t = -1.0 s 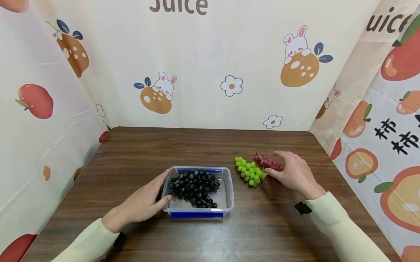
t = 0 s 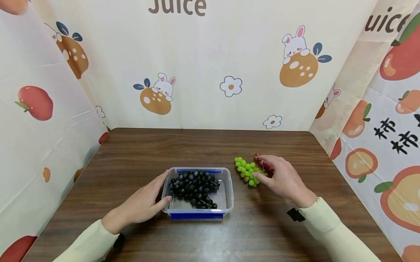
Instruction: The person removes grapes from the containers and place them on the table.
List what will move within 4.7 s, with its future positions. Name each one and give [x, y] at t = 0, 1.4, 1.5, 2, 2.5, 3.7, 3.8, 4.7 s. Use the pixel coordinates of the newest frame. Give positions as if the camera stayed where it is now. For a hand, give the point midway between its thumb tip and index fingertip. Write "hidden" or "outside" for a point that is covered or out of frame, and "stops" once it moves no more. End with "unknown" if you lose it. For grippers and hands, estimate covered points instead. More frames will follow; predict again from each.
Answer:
right hand: [256, 167] [233, 171] [232, 171] [224, 172] [218, 171] [206, 174] [205, 175] [198, 181]

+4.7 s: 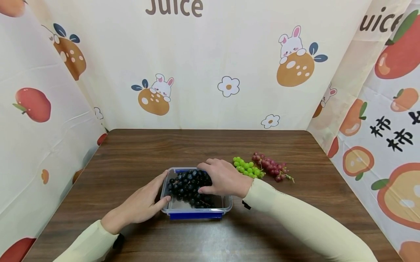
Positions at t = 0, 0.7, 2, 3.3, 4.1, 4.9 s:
large bunch of black grapes: [198, 183] [198, 183] [195, 183] [199, 179] [206, 171] [215, 163]
right hand: [197, 180] [194, 185] [190, 183] [197, 176] [204, 168] [216, 161]

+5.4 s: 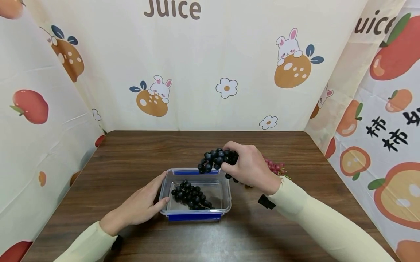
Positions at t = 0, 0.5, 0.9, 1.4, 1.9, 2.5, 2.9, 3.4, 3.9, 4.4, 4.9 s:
large bunch of black grapes: [222, 162] [228, 160] [234, 160] [243, 161] [250, 164] [254, 172] [255, 180] [255, 189] [255, 196] stops
right hand: [223, 159] [230, 158] [236, 159] [245, 160] [253, 163] [255, 170] [256, 178] [254, 186] [254, 192] [256, 194] [257, 196]

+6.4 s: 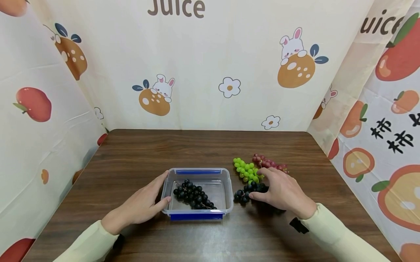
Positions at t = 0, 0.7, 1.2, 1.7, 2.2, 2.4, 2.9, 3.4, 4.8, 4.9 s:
right hand: [255, 185] [237, 178] [228, 177] [220, 178] [213, 179] [211, 179] [206, 181] [201, 182] [196, 195] [194, 196]

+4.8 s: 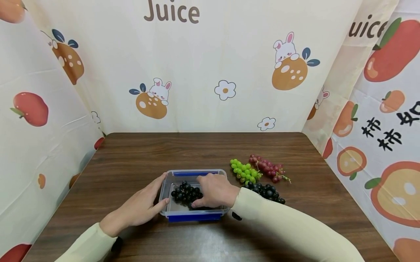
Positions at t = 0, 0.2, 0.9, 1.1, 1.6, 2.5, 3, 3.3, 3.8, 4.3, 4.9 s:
small bunch of black grapes: [190, 197] [190, 197] [191, 196] [191, 196] [193, 197] [200, 189] [203, 184] [205, 181] [209, 179] [215, 175] [220, 173]
right hand: [194, 196] [192, 197] [189, 201] [189, 200] [191, 197] [196, 187] [201, 181] [204, 179] [208, 177] [214, 174] [220, 172]

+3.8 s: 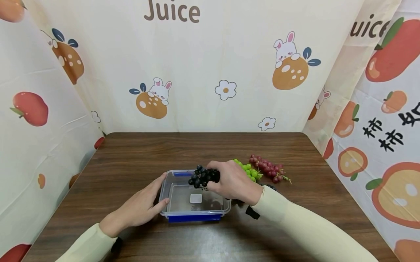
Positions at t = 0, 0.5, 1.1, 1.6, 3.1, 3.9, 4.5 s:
small bunch of black grapes: [209, 179] [215, 176] [220, 173] [228, 172] [254, 166] [274, 165] [285, 160]
right hand: [208, 177] [214, 174] [221, 173] [227, 172] [254, 165] [274, 163] [286, 156]

